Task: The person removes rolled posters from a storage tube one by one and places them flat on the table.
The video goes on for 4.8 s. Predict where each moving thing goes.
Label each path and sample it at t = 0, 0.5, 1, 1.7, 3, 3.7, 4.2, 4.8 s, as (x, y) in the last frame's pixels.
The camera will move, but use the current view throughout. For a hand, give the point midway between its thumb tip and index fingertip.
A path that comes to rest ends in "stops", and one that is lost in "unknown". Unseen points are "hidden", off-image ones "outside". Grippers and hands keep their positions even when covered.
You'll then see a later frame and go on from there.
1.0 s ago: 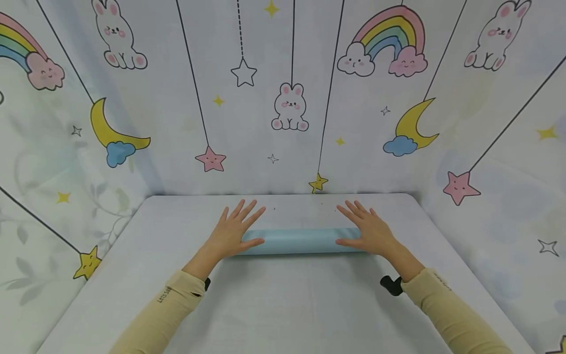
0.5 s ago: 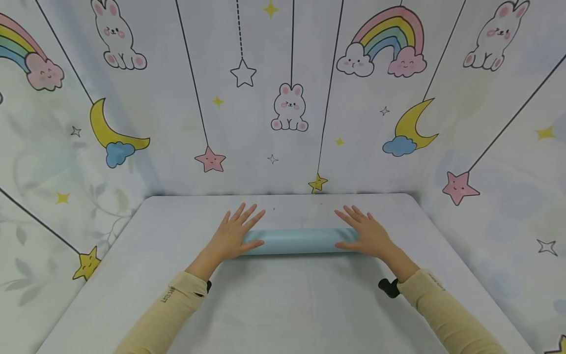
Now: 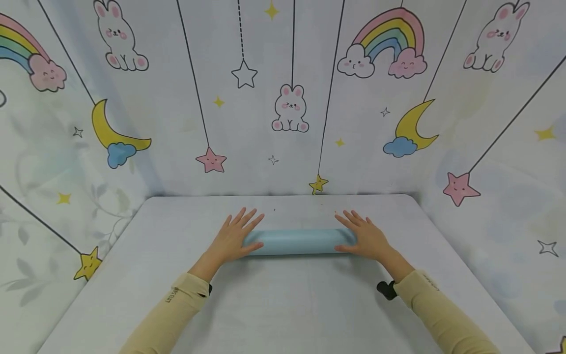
light blue storage tube: (302, 242) (302, 242) (302, 242) (302, 242) (305, 243) (318, 247) (327, 249) (336, 251)

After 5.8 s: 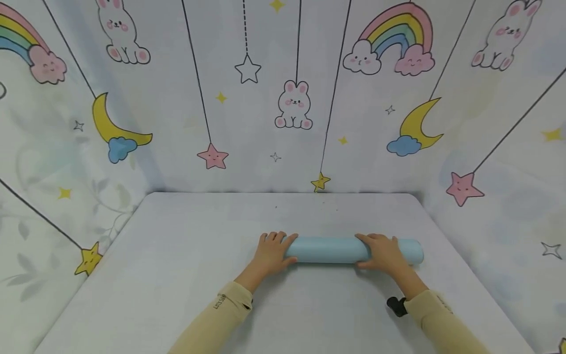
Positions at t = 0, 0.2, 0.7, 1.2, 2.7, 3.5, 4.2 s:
left hand: (299, 247) (299, 247) (299, 248) (299, 247) (254, 243) (262, 245) (257, 248)
right hand: (359, 252) (340, 251) (320, 252) stops

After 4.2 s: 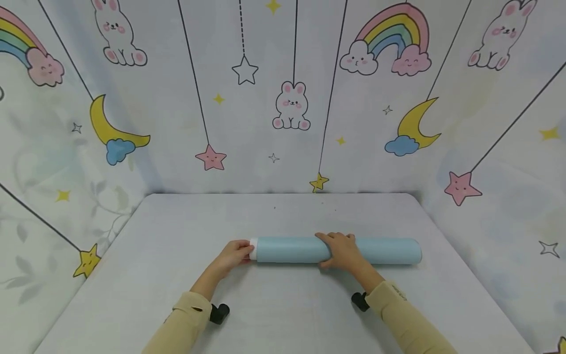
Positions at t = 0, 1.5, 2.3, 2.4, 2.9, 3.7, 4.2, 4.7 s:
light blue storage tube: (340, 250) (361, 253) (369, 254) stops
left hand: (255, 249) (226, 245) (217, 244) (217, 244) (216, 239) (268, 245) (268, 250) (268, 252)
right hand: (319, 251) (340, 252) (347, 253) stops

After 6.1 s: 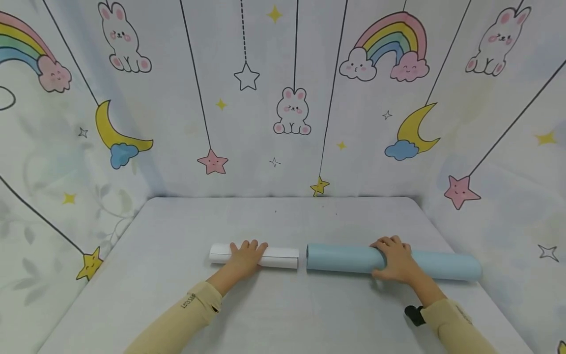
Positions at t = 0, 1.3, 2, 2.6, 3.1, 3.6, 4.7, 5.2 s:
light blue storage tube: (393, 263) (393, 236) (394, 231) stops
photo poster with white back: (254, 256) (254, 257) (256, 257) (256, 258) (257, 258) (270, 260) (286, 260) (288, 260)
left hand: (264, 258) (264, 259) (266, 260) (266, 259) (267, 259) (281, 262) (298, 264) (295, 263)
right hand: (374, 260) (375, 227) (377, 220) (372, 221) (361, 223) (337, 237) (305, 266) (306, 265)

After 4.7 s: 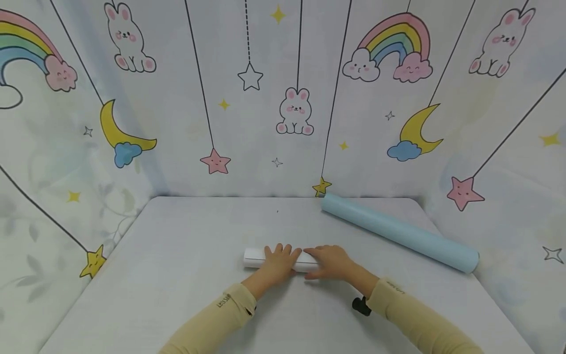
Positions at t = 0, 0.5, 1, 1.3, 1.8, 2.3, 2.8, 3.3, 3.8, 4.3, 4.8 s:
photo poster with white back: (288, 260) (290, 259) (293, 264) (293, 265) (295, 268) (296, 266) (295, 266) (294, 267) (294, 271) stops
left hand: (299, 264) (297, 263) (290, 266) (290, 266) (293, 272) (296, 275) (295, 261) (299, 263) (285, 279) (281, 280) (274, 279)
right hand: (307, 266) (308, 265) (311, 265) (311, 262) (309, 248) (303, 242) (292, 247) (289, 253) (284, 266) (296, 270) (304, 270)

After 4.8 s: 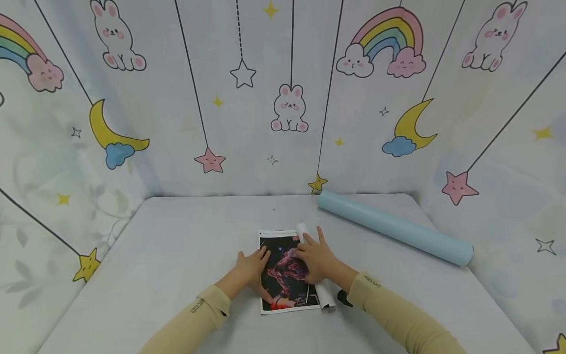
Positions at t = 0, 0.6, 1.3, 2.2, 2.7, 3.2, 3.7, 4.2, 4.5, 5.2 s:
photo poster with white back: (294, 268) (296, 266) (299, 265) (300, 265) (300, 265) (298, 263) (293, 257) (296, 246) (296, 250) (295, 267)
left hand: (271, 277) (259, 274) (253, 272) unknown
right hand: (301, 268) (323, 265) (341, 265) (343, 266) unknown

